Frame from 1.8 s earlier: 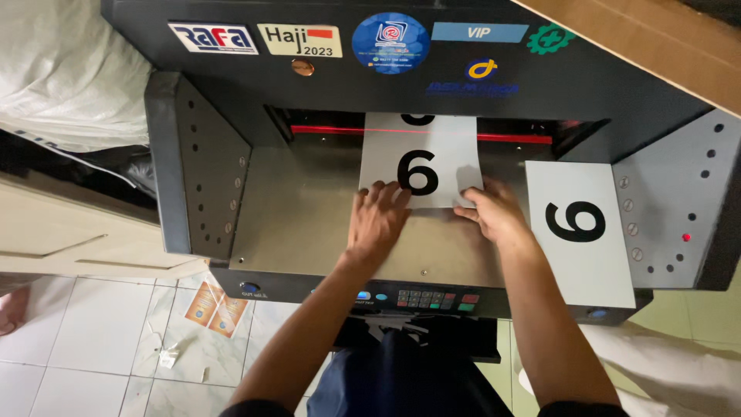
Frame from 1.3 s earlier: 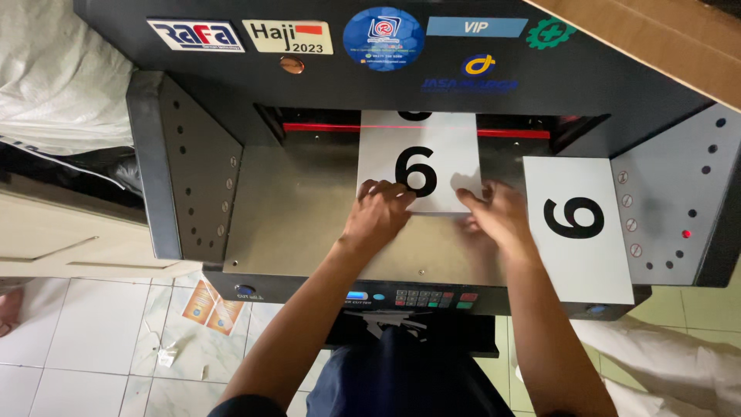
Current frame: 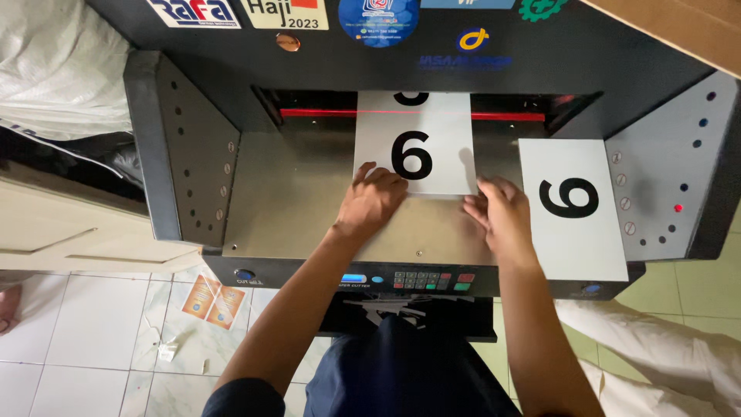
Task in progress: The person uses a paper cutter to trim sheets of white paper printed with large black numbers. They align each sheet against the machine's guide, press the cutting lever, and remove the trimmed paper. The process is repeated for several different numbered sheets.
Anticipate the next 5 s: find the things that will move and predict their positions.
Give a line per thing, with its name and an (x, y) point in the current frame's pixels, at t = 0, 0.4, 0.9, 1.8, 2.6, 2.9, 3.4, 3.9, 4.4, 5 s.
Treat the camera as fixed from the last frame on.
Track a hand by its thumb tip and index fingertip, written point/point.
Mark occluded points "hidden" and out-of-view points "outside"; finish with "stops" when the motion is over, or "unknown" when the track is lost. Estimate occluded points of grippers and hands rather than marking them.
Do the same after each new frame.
white paper stack printed with 5: (413, 140) (407, 141) (355, 196) (436, 166) (430, 196) (417, 252) (417, 173) (414, 141) (413, 145) (412, 151)
left hand: (403, 192)/(403, 189) (393, 212)/(388, 205) (323, 258)/(323, 256) (367, 184)/(366, 161) (356, 217)/(350, 206) (357, 282)/(364, 275) (385, 220)/(366, 183) (403, 190)/(411, 177) (403, 199)/(409, 185) (372, 208)/(360, 187)
right hand: (479, 180)/(485, 181) (463, 186)/(467, 182) (403, 288)/(402, 290) (484, 182)/(503, 154) (473, 227)/(475, 214) (469, 298)/(489, 256) (456, 191)/(469, 159) (453, 143)/(464, 122) (464, 151)/(478, 137) (473, 324)/(482, 340)

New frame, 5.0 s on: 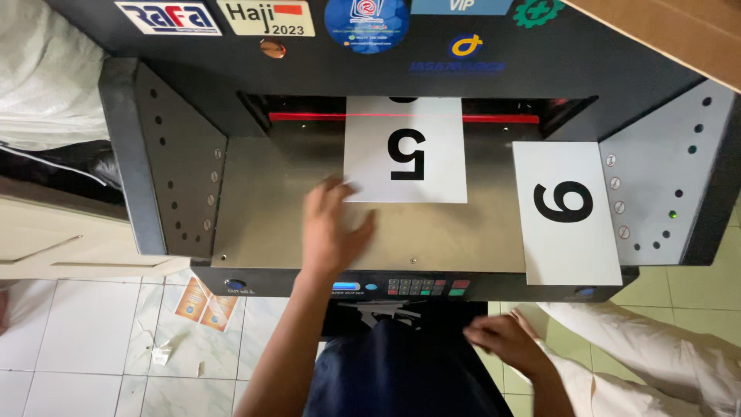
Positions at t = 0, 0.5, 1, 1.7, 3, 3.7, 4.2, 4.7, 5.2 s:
left hand: (364, 214)/(351, 193) (233, 287)/(222, 274) (232, 284)/(206, 278) stops
right hand: (467, 328)/(477, 344) (582, 296)/(601, 280) (586, 291)/(599, 278) (586, 292)/(599, 279) (587, 293)/(602, 279) (587, 293)/(601, 282) (586, 293)/(600, 278) (586, 293)/(599, 280) (590, 298)/(603, 276)

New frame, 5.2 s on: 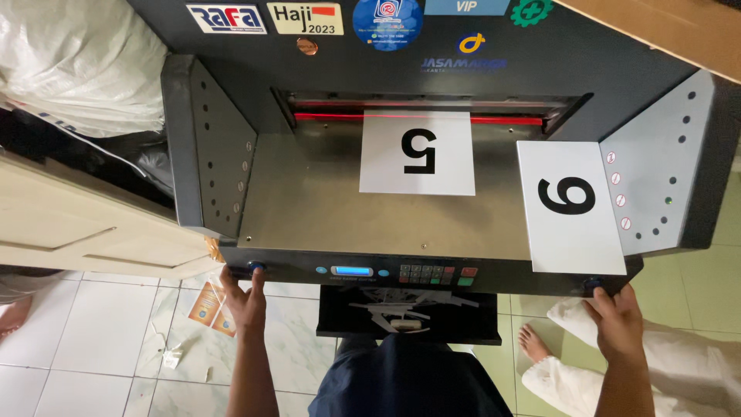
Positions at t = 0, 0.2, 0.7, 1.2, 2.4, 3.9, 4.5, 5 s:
white paper stack printed with 5: (417, 153) (417, 153) (417, 153) (417, 153) (368, 180) (347, 188) stops
white paper stack printed with 6: hidden hidden (417, 105) (417, 105) (417, 105) (400, 108) (411, 112) (420, 134)
left hand: (256, 271)/(231, 264) (262, 269)/(230, 263) (266, 270)/(229, 263) (266, 269)/(228, 264) (367, 186)/(333, 166) (394, 144)/(376, 118) (375, 110)/(368, 116) (377, 153)/(365, 139)
right hand: (596, 290)/(609, 270) (585, 292)/(608, 273) (575, 296)/(610, 272) (574, 295)/(609, 274) (427, 196)/(427, 186) (428, 104)/(449, 108) (439, 107)/(454, 114) (458, 145)/(487, 140)

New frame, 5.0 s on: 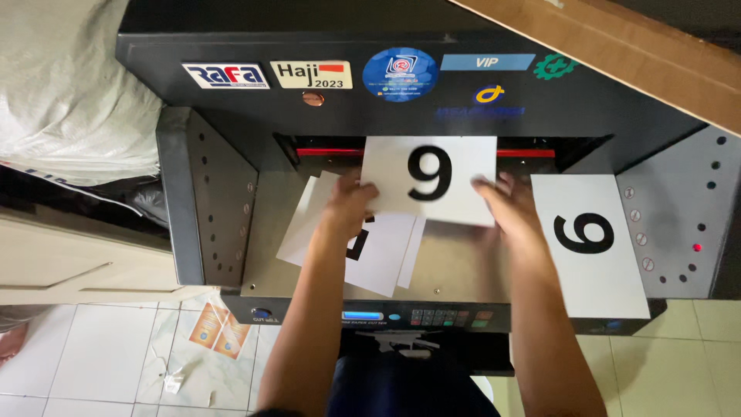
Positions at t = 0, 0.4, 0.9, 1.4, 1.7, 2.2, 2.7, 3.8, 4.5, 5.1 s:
white paper stack printed with 5: (353, 235) (353, 235) (353, 235) (353, 235) (353, 235) (357, 238) (373, 228) (440, 232) (424, 205) (419, 154)
white paper stack printed with 6: (428, 177) (469, 252) (452, 237) outside outside (233, 21) stops
left hand: (382, 191)/(368, 173) (422, 255)/(426, 233) (383, 246)/(381, 227) (162, 34)/(94, 9) (182, 3)/(131, 16) (325, 221)/(293, 206) (351, 222)/(310, 219) (393, 235)/(389, 230) (389, 232)/(368, 213) (418, 161)/(418, 153)
right hand: (469, 188)/(497, 177) (508, 273)/(515, 252) (513, 269)/(529, 238) (444, 276)/(449, 250) (436, 269)/(438, 249) (440, 244)/(441, 232) (438, 235)/(440, 230) (479, 246)/(486, 232) (475, 239)/(490, 220) (465, 152)/(480, 138)

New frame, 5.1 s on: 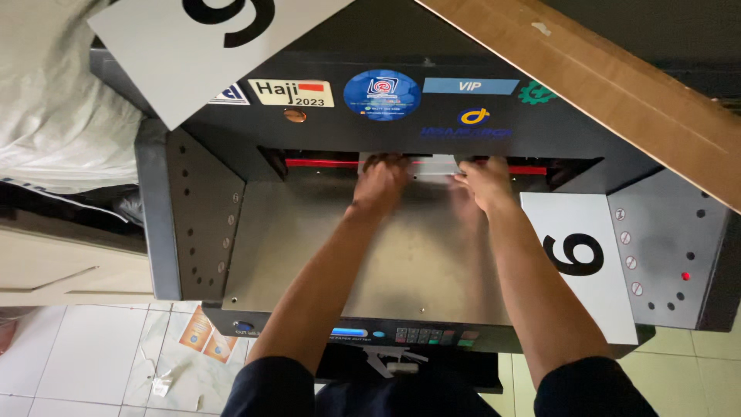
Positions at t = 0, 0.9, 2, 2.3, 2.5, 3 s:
left hand: (408, 174)/(408, 165) (419, 181)/(397, 152) (240, 332)/(229, 321) (239, 329)/(227, 320) stops
right hand: (457, 166)/(473, 151) (468, 213)/(474, 203) (602, 353)/(614, 332) stops

